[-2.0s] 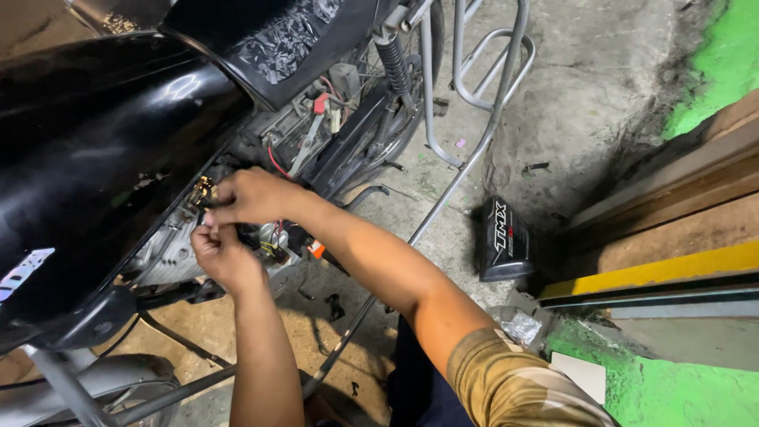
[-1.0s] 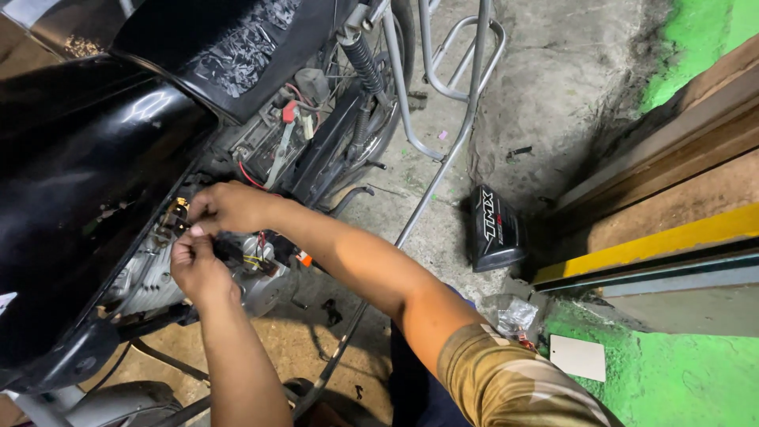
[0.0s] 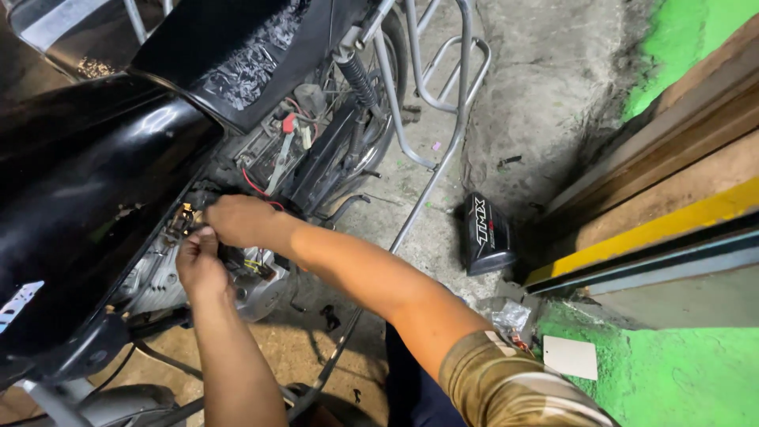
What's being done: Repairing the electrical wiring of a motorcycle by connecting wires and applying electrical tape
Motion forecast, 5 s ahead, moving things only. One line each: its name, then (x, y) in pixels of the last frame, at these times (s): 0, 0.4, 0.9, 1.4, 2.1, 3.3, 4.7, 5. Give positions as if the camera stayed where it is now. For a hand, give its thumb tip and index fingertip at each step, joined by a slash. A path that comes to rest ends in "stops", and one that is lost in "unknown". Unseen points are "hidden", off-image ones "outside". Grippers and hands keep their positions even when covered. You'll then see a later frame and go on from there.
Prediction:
bundle of colored wires with connectors: (253, 260) (248, 262) (252, 267) (251, 265) (209, 252) (241, 258) (240, 265) (245, 253)
left hand: (205, 228)/(211, 233) (204, 221)/(205, 222) (204, 230)/(205, 227) (195, 228)/(193, 224) (202, 236)/(196, 231) (212, 237)/(203, 237) (197, 242)/(205, 235) (204, 239)/(209, 234)
right hand: (215, 235)/(220, 229) (211, 230)/(214, 228) (206, 238)/(210, 236) (186, 291)/(172, 274) (189, 267)/(189, 251) (204, 233)/(201, 229) (268, 255)/(259, 237) (288, 233)/(284, 215)

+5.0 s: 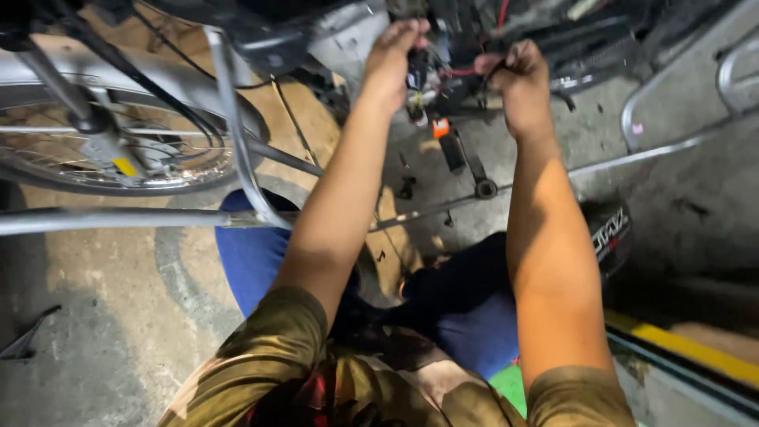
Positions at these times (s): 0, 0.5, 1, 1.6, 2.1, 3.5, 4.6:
bundle of colored wires with connectors: (432, 71) (425, 86) (455, 69) (441, 79) (442, 79) (436, 84) (452, 76)
left hand: (416, 25)/(423, 23) (409, 30)/(413, 27) (446, 100)/(442, 79) (438, 93)/(427, 54) (440, 96)/(441, 63) (431, 95)/(424, 66) (442, 81)/(451, 53)
right hand: (492, 87)/(510, 66) (449, 93)/(472, 82) (457, 92)/(483, 81) (446, 92)/(458, 82) (455, 80)/(478, 87) (445, 87)/(475, 80) (465, 75)/(491, 72)

